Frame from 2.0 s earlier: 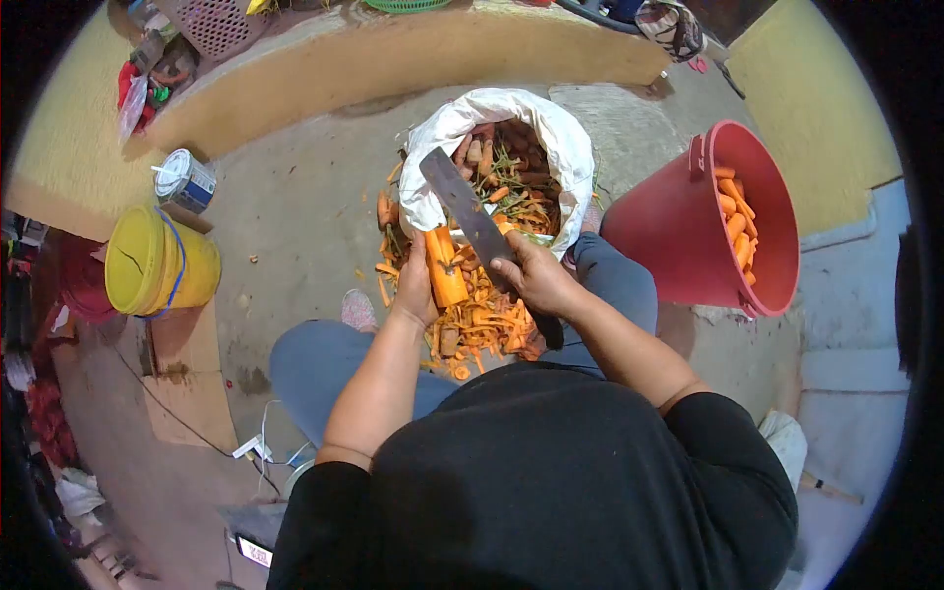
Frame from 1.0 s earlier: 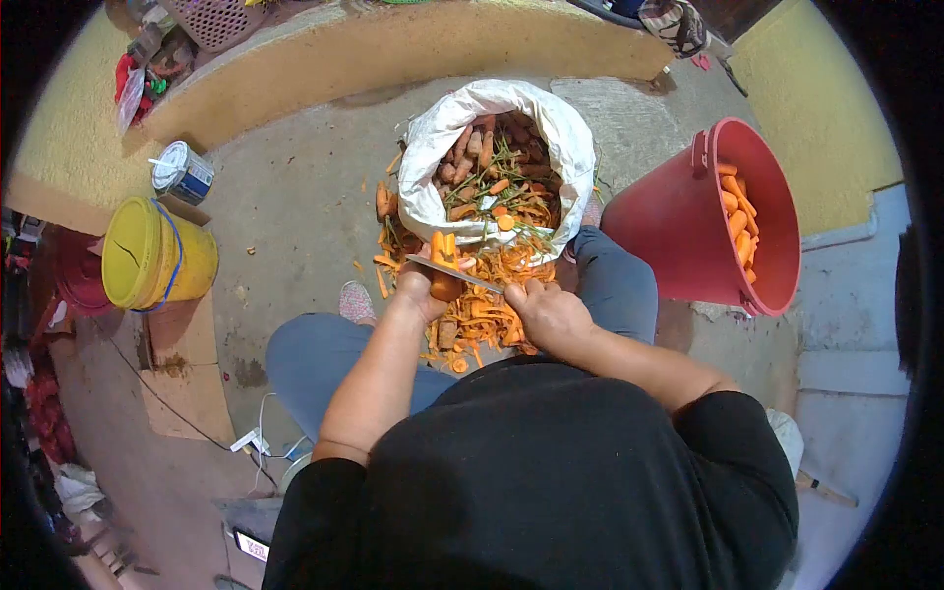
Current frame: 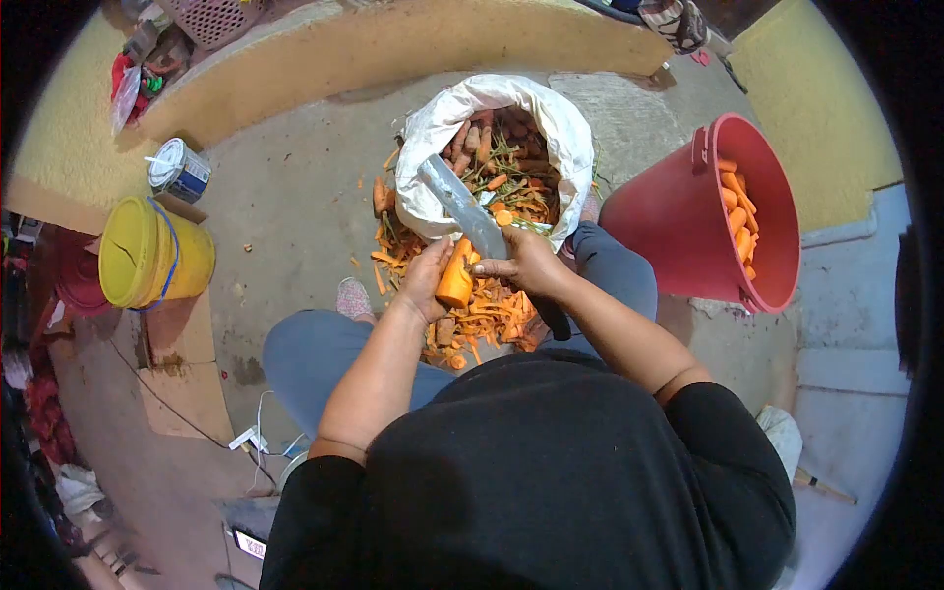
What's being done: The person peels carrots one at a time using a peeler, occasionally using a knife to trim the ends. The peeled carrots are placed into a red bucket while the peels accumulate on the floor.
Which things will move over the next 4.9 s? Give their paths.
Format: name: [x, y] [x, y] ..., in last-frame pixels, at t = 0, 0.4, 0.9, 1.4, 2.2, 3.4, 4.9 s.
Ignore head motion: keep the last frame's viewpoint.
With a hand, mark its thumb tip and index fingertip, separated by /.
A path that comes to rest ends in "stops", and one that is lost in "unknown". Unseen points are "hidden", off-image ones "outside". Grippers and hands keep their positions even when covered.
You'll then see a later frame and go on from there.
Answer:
large knife with black handle: [478, 226] [473, 216] [471, 229] [474, 231] [464, 217] [520, 205] [461, 234]
thick carrot with dark blemish: [457, 273] [459, 270] [460, 279] [464, 282] [464, 248] [481, 255] [461, 274]
left hand: [445, 231]/[474, 240] [451, 247]/[473, 239] [461, 244]/[478, 249] [470, 247]/[480, 239] [476, 263]/[470, 228] [453, 232]/[483, 235] [453, 241]/[475, 242]
right hand: [476, 271]/[495, 244] [471, 284]/[500, 236] [467, 287]/[490, 246] [463, 269]/[486, 260] [465, 250]/[483, 249] [505, 226]/[505, 225] [468, 272]/[475, 256]

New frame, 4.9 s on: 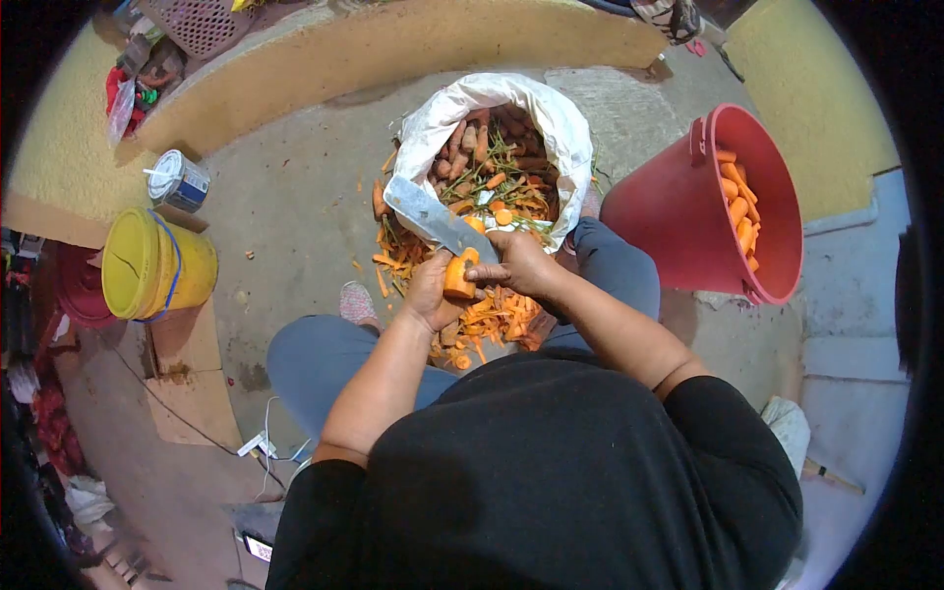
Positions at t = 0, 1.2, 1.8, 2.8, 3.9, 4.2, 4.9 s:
large knife with black handle: [459, 235] [435, 258] [464, 235] [483, 228] [512, 200] [500, 118] [495, 156]
pink Y-shaped peeler: hidden hidden [421, 251] [416, 249] [446, 240] [446, 238] [406, 223]
thick carrot with dark blemish: [460, 274] [444, 245] [453, 262] [462, 254] hidden hidden hidden
left hand: [450, 242]/[473, 242] [422, 237]/[449, 236] [433, 236]/[457, 233] [444, 240]/[467, 235] [468, 261]/[470, 257] [465, 259]/[469, 255] [428, 223]/[437, 226]
right hand: [466, 273]/[474, 256] [485, 281]/[482, 267] [480, 267]/[489, 257] [467, 271]/[490, 236] [510, 210]/[513, 204] [493, 153]/[504, 139] [502, 179]/[505, 161]

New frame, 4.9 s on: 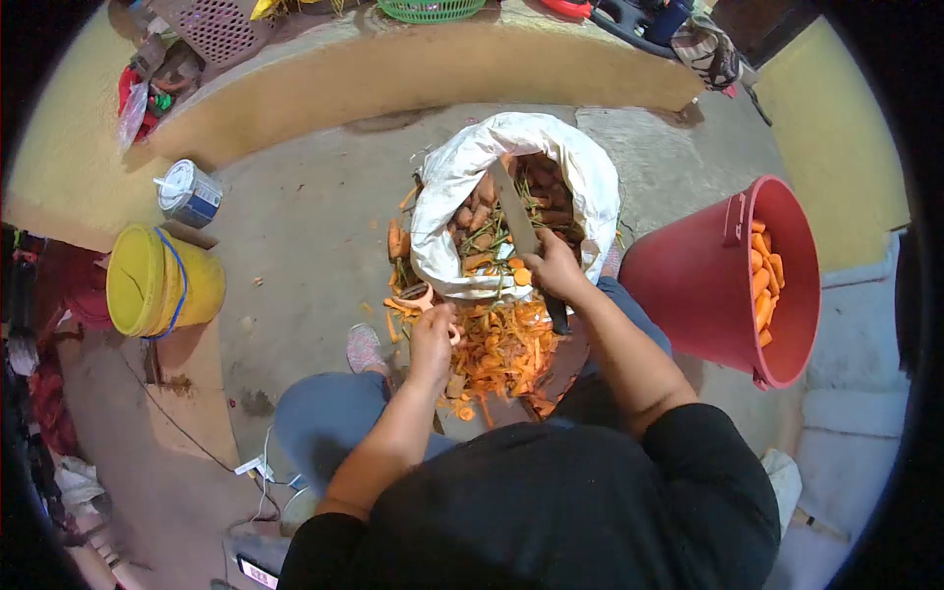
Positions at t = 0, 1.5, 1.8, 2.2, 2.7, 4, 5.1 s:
large knife with black handle: [524, 236] [654, 377] stops
pink Y-shaped peeler: [422, 302] [523, 344] [486, 341] [535, 323] [499, 378] [571, 370] [553, 407]
tapered carrot: hidden [485, 375] [501, 379] [484, 370] [480, 385] [505, 422] [510, 434]
left hand: [445, 307]/[454, 307] [477, 356]/[511, 370] [496, 364]/[522, 372] [476, 345]/[502, 351] [473, 350]/[501, 349] [501, 402]/[527, 401] [509, 408]/[531, 406]
right hand: [528, 257]/[532, 235] [517, 361]/[506, 367] [517, 349]/[514, 341] [574, 331]/[569, 322] [513, 337]/[534, 327] [603, 337]/[605, 331] [583, 366]/[582, 358]

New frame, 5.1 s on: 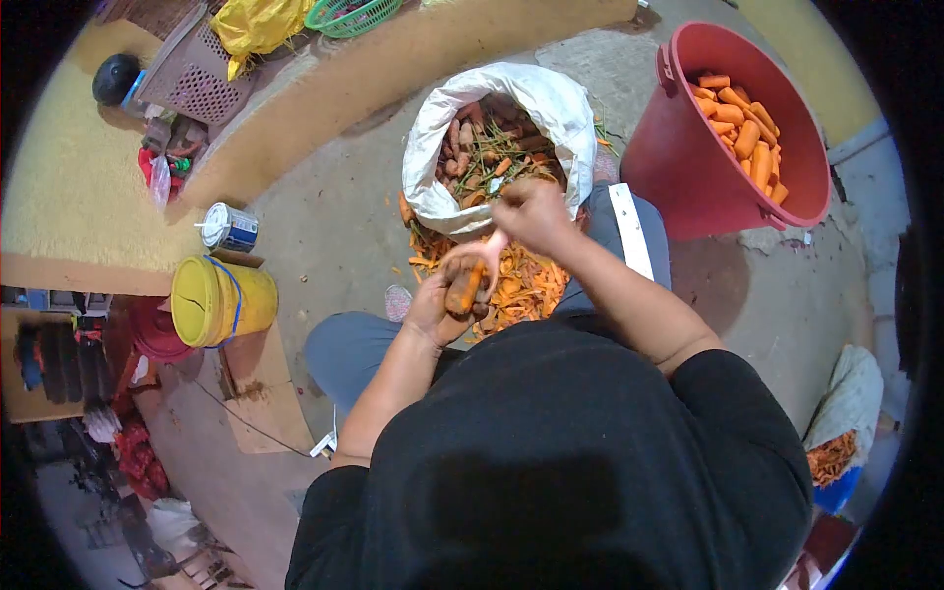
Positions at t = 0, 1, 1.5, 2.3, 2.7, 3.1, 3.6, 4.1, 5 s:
pink Y-shaped peeler: [491, 249] [481, 269] [498, 232] [475, 279] [487, 243] [509, 204] [508, 209] stops
right hand: [498, 202]/[503, 201] [479, 220]/[491, 219] [509, 183]/[519, 186] [471, 231]/[475, 223] [491, 198]/[497, 193] [515, 168]/[525, 171] [516, 173]/[525, 175] [507, 177]/[516, 181] [509, 176]/[518, 181]

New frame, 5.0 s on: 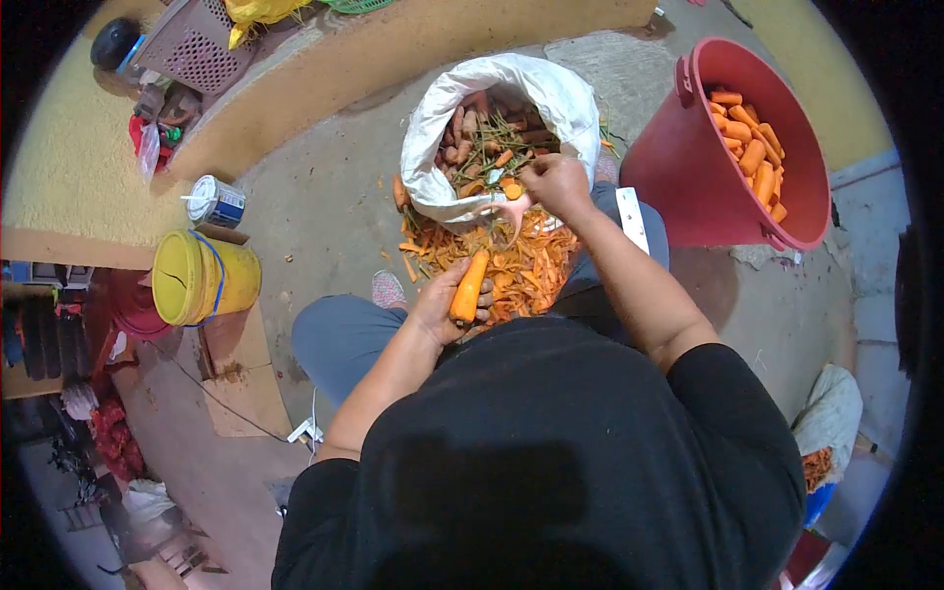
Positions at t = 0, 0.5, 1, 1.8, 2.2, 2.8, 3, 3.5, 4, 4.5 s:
large knife with black handle: [633, 227] [633, 227] [633, 227] [583, 220] [519, 223] [510, 198] [496, 212] [471, 226] [455, 236] [484, 202]
pink Y-shaped peeler: [513, 208] [519, 198] [484, 269] [475, 250] [452, 260] [440, 247] [443, 246] hidden hidden hidden
tapered carrot: [469, 288] [470, 287] [477, 269] [497, 276] [493, 281] [476, 263] [479, 266] [469, 273] [468, 275] [455, 264]
left hand: [464, 257]/[484, 262] [463, 253]/[485, 262] [481, 263]/[489, 250] [515, 295]/[515, 274] [514, 297]/[511, 278] [495, 275]/[486, 259] [498, 277]/[487, 266] [454, 228]/[486, 244] [452, 246]/[479, 257] [441, 233]/[458, 234]
right hand: [523, 170]/[531, 175] [534, 168]/[544, 175] [554, 257]/[567, 240] [564, 281]/[572, 249] [501, 293]/[519, 254] [497, 252]/[519, 240] [493, 264]/[525, 243] [482, 307]/[515, 243] [471, 292]/[505, 243] [485, 276]/[518, 229]

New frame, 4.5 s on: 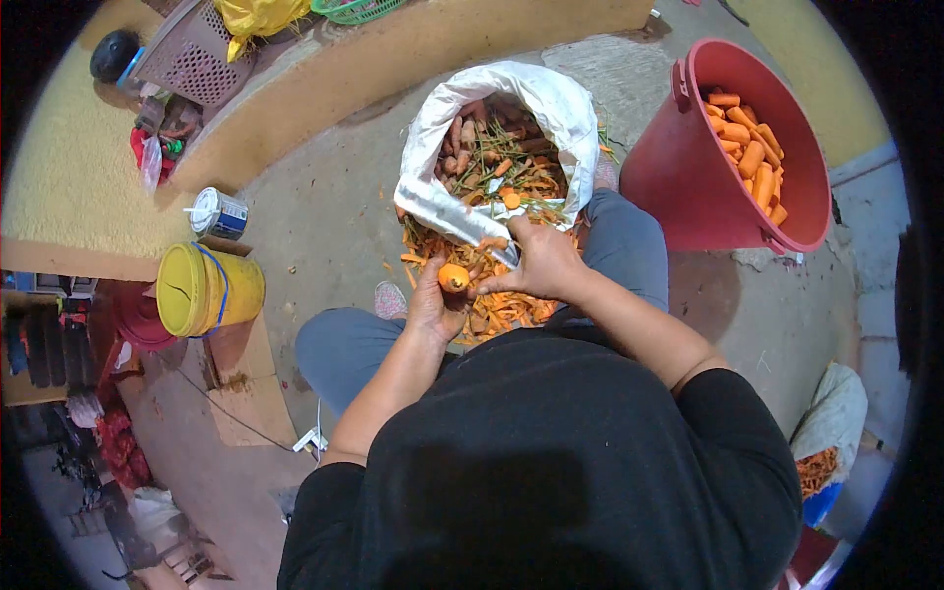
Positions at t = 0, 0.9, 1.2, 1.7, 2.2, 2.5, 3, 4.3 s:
large knife with black handle: [472, 226] [450, 248] [457, 255] [459, 249] [718, 144] [581, 249] [456, 170] [544, 256]
pink Y-shaped peeler: hidden hidden hidden hidden [468, 281] [463, 270] [436, 258] [381, 244]
tapered carrot: [453, 277] [463, 277] [458, 280] [466, 279] [730, 78] hidden hidden hidden
left hand: [439, 248]/[456, 247] [447, 254]/[462, 258] [439, 264]/[454, 268] [443, 261]/[463, 270] [455, 257]/[463, 271] [458, 253]/[464, 261] [456, 254]/[460, 259] [430, 239]/[418, 238]
right hand: [482, 290]/[515, 242] [462, 288]/[498, 256] [468, 283]/[491, 256] [473, 295]/[484, 265] [725, 110]/[704, 101] [563, 205]/[564, 218] [476, 201]/[476, 185] [573, 295]/[580, 268]

